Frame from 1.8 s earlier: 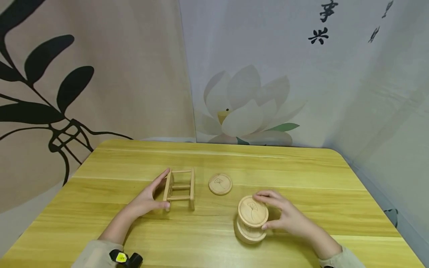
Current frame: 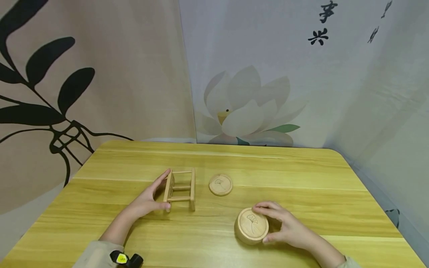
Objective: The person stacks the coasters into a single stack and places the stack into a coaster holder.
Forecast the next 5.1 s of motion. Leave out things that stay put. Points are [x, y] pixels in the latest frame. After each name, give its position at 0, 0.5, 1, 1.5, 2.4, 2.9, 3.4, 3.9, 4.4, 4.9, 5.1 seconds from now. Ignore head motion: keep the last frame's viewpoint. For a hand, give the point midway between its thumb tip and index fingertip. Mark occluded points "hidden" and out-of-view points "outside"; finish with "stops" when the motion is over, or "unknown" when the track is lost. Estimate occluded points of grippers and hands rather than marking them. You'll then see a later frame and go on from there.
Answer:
right hand: [254, 224] [253, 224] [254, 220] [259, 203] [247, 192] [238, 191] [231, 188] [225, 187] [220, 187] stops

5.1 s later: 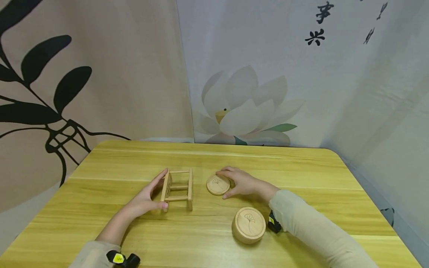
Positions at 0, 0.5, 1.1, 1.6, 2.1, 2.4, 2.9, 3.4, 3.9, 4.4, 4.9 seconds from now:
round wooden coaster: [219, 184] [219, 184] [221, 182] [225, 180] [229, 179] [233, 177] [239, 176] [241, 184] [245, 192] [250, 203] [251, 212]
right hand: [215, 185] [216, 184] [218, 181] [222, 179] [227, 178] [230, 177] [236, 176] [240, 183] [243, 191] [247, 203] [248, 212]

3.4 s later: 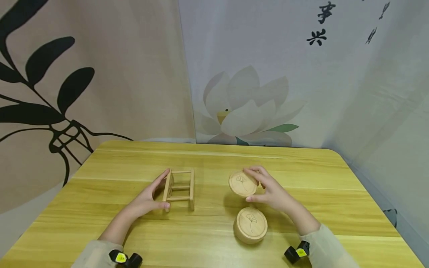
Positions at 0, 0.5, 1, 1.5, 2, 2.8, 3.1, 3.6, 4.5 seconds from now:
round wooden coaster: [243, 184] [246, 192] [251, 203] [252, 212] [253, 219] [253, 222] stops
right hand: [241, 183] [244, 191] [248, 203] [250, 212] [251, 218] [250, 222] [250, 223] [250, 223] [255, 221]

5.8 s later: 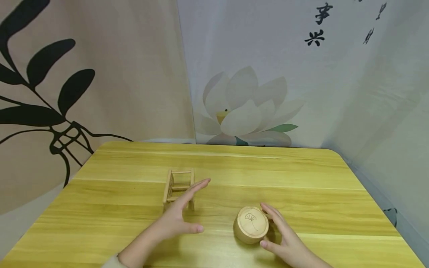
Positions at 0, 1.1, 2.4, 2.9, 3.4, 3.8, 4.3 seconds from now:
left hand: [203, 201] [231, 217] [243, 219] stops

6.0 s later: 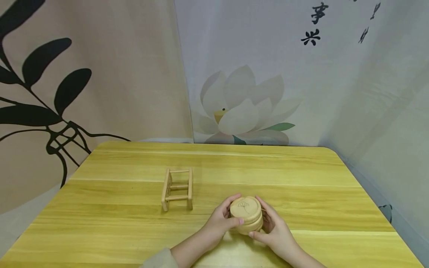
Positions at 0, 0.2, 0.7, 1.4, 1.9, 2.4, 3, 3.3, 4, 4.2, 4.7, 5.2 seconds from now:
stack of wooden coasters: [247, 215] [246, 213] [245, 207] [242, 202] [242, 202] [242, 203] [243, 204] [243, 203] [242, 207] stops
left hand: [239, 206] [237, 203] [235, 197] [232, 193] [233, 194] [232, 198] [232, 199] [233, 197] [233, 202] stops
right hand: [248, 214] [248, 212] [246, 205] [240, 198] [238, 198] [238, 200] [237, 201] [238, 202] [236, 207] stops

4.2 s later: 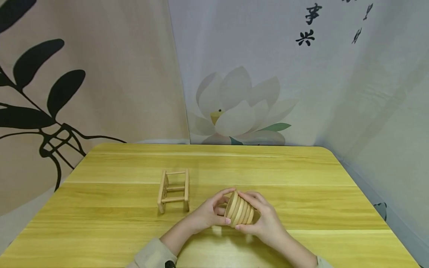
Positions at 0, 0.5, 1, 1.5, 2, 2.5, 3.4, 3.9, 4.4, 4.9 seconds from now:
stack of wooden coasters: [239, 209] [239, 210] [239, 209] [238, 208] [237, 207] [237, 207] [236, 206] [236, 206] [232, 202] [221, 191]
left hand: [230, 204] [230, 206] [230, 205] [229, 204] [229, 202] [229, 200] [227, 199] [227, 200] [224, 197] [212, 184]
right hand: [232, 209] [232, 211] [233, 210] [232, 210] [231, 208] [231, 207] [232, 207] [232, 207] [227, 204] [215, 193]

